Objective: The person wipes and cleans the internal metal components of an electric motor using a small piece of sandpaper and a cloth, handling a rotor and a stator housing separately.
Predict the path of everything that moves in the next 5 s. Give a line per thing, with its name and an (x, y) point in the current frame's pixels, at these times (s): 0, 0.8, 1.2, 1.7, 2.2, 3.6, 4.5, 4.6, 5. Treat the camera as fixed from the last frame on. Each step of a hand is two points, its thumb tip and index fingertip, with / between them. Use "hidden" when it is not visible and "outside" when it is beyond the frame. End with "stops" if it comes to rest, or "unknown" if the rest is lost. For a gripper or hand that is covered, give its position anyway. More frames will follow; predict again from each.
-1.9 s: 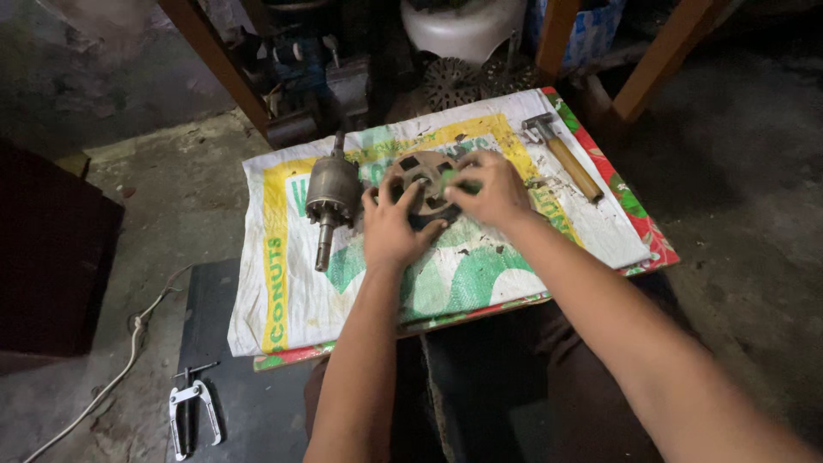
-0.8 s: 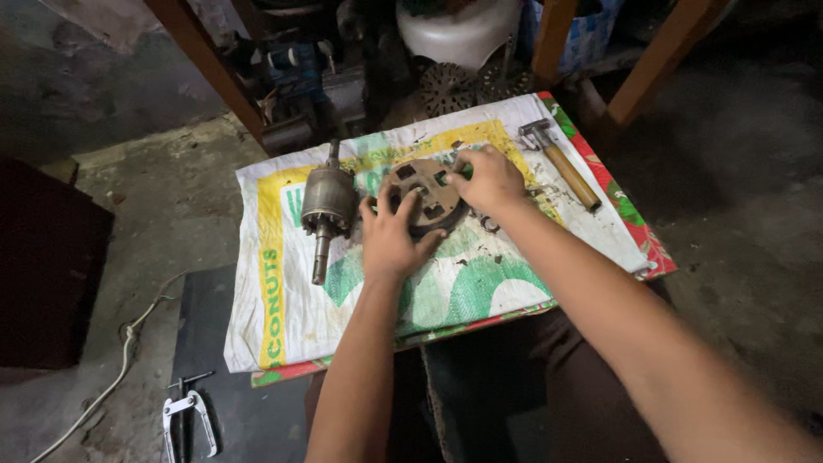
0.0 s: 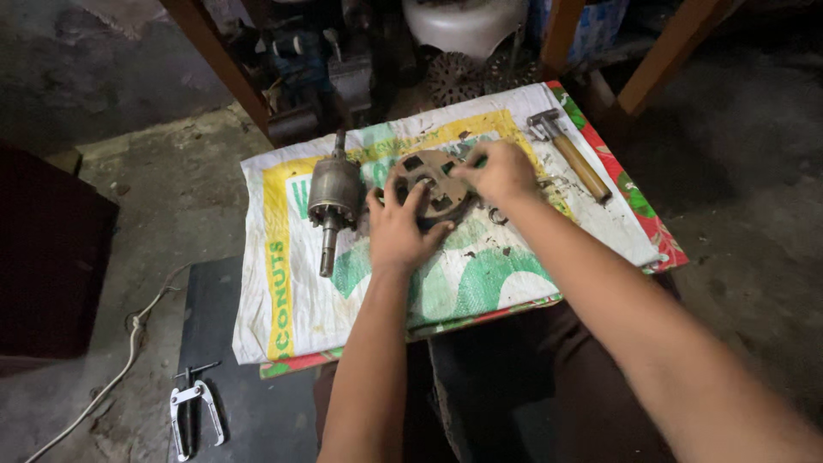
round metal motor end cover with square holes: (428, 185) (425, 186) (428, 185) (428, 185) (427, 184) (413, 190) stops
small green sandpaper piece: (473, 165) (463, 180) (469, 170) (468, 170) (490, 182) (463, 201) (445, 164) (444, 174) (445, 182)
left hand: (449, 232)/(422, 186) (449, 232)/(422, 185) (448, 231)/(421, 186) (449, 230)/(422, 184) (446, 227)/(420, 183) (441, 226)/(397, 172) (441, 234)/(414, 186) stops
right hand: (449, 185)/(467, 175) (442, 190)/(459, 185) (445, 181)/(463, 179) (446, 182)/(464, 179) (478, 170)/(490, 168) (450, 194)/(453, 185) (429, 176)/(442, 169) (428, 185)/(443, 178) (419, 170)/(432, 158)

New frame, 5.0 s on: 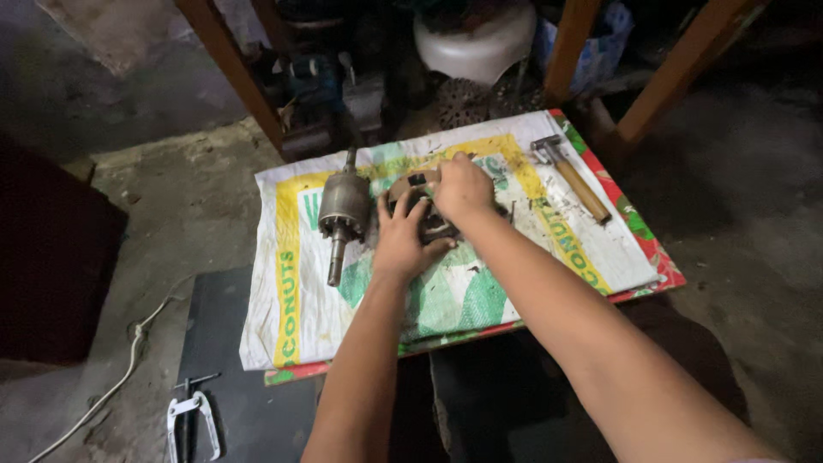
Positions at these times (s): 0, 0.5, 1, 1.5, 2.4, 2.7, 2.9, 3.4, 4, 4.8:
small green sandpaper piece: (454, 199) (456, 210) (457, 221) (482, 184) (450, 211) (454, 198) (452, 210) (454, 206) (475, 221) (446, 205)
right hand: (429, 187)/(442, 176) (429, 190)/(442, 182) (456, 235)/(453, 203) (487, 189)/(481, 176) (441, 235)/(438, 206) (455, 222)/(447, 199) (454, 221)/(447, 205) (456, 229)/(445, 208) (460, 240)/(462, 212) (446, 202)/(457, 193)

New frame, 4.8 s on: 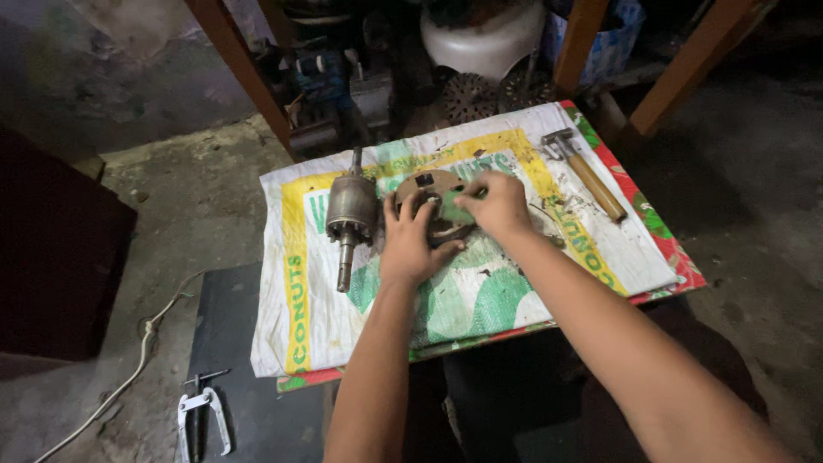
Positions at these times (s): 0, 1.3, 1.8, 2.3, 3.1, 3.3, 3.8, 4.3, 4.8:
small green sandpaper piece: (457, 207) (451, 217) (458, 224) (450, 220) (439, 232) (437, 224) (483, 197) (497, 192) (491, 198)
left hand: (462, 251)/(432, 203) (461, 251)/(433, 203) (462, 251)/(434, 202) (459, 250)/(435, 204) (448, 248)/(415, 187) (452, 242)/(415, 187) (454, 250)/(438, 205) (451, 257)/(433, 202) (454, 253)/(437, 196)
right hand: (457, 204)/(467, 195) (454, 211)/(462, 205) (459, 219)/(468, 210) (462, 236)/(453, 216) (442, 256)/(443, 218) (445, 255)/(447, 218) (474, 208)/(477, 191) (500, 185)/(498, 165) (495, 192)/(491, 179)

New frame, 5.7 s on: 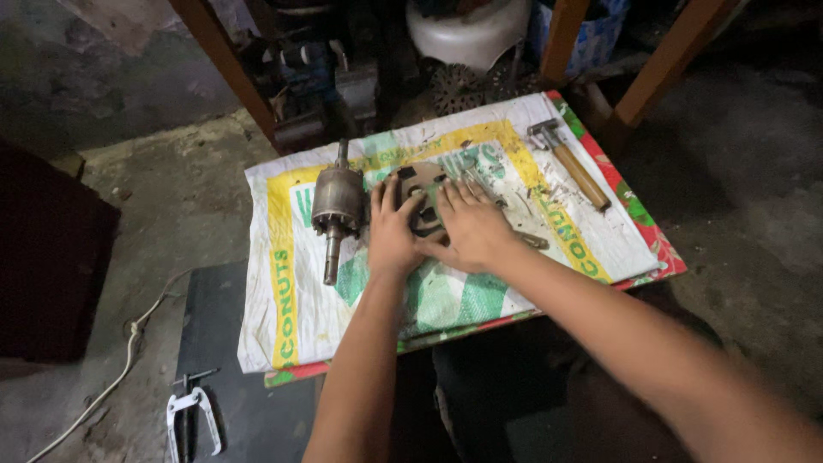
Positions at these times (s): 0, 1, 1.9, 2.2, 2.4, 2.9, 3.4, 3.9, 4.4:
small green sandpaper piece: (437, 197) (435, 170) (433, 174) (441, 204) (432, 171) (433, 173) (482, 222) (510, 175) (490, 167)
right hand: (419, 247)/(444, 186) (404, 220)/(434, 168) (405, 220)/(435, 166) (421, 252)/(442, 192) (405, 217)/(435, 166) (409, 219)/(437, 164) (480, 221)/(477, 201) (515, 174)/(519, 156) (484, 184)/(489, 163)

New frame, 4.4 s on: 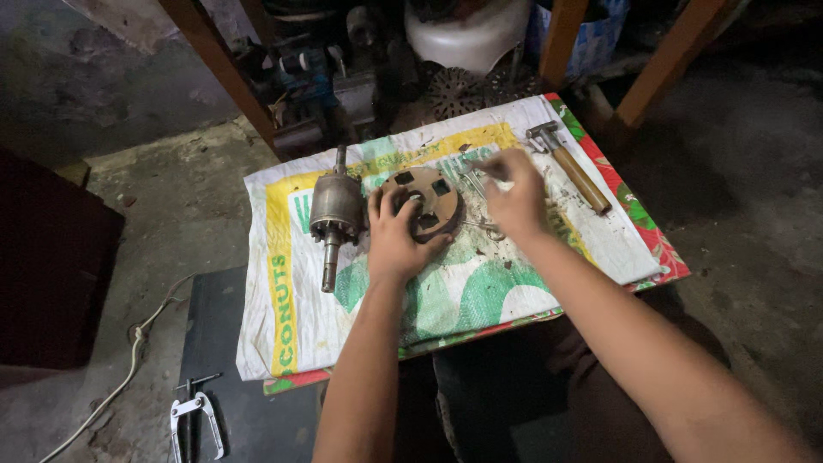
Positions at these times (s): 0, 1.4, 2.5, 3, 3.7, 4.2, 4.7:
small green sandpaper piece: (489, 171) (441, 206) (472, 218) (482, 185) (469, 200) (520, 181) (530, 184)
small scraper knife with brown handle: (490, 228) (490, 228) (490, 228) (490, 228) (490, 228) (490, 228) (441, 223)
right hand: (483, 188)/(487, 166) (417, 262)/(428, 203) (446, 279)/(453, 222) (469, 202)/(464, 189) (461, 198)/(473, 187) (500, 204)/(505, 196) (467, 219)/(465, 209)

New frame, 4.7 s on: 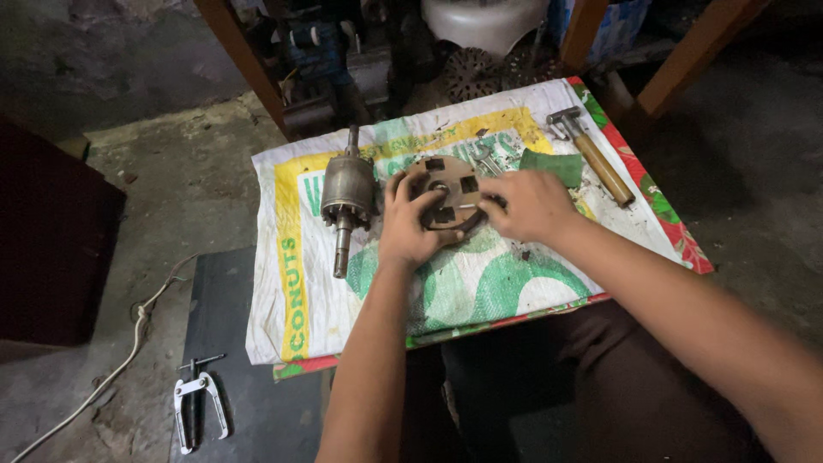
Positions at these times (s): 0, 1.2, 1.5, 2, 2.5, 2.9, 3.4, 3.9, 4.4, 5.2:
small scraper knife with brown handle: (476, 205) (473, 200) (467, 196) (468, 184) (466, 192) (465, 199) (472, 197) (456, 208) (467, 195) (531, 154)
right hand: (484, 204)/(482, 194) (479, 199)/(486, 194) (472, 201)/(476, 194) (470, 192)/(472, 182) (469, 198)/(470, 186) (469, 201)/(468, 192) (474, 195)/(473, 185) (465, 207)/(465, 195) (470, 191)/(471, 180) (522, 166)/(521, 151)

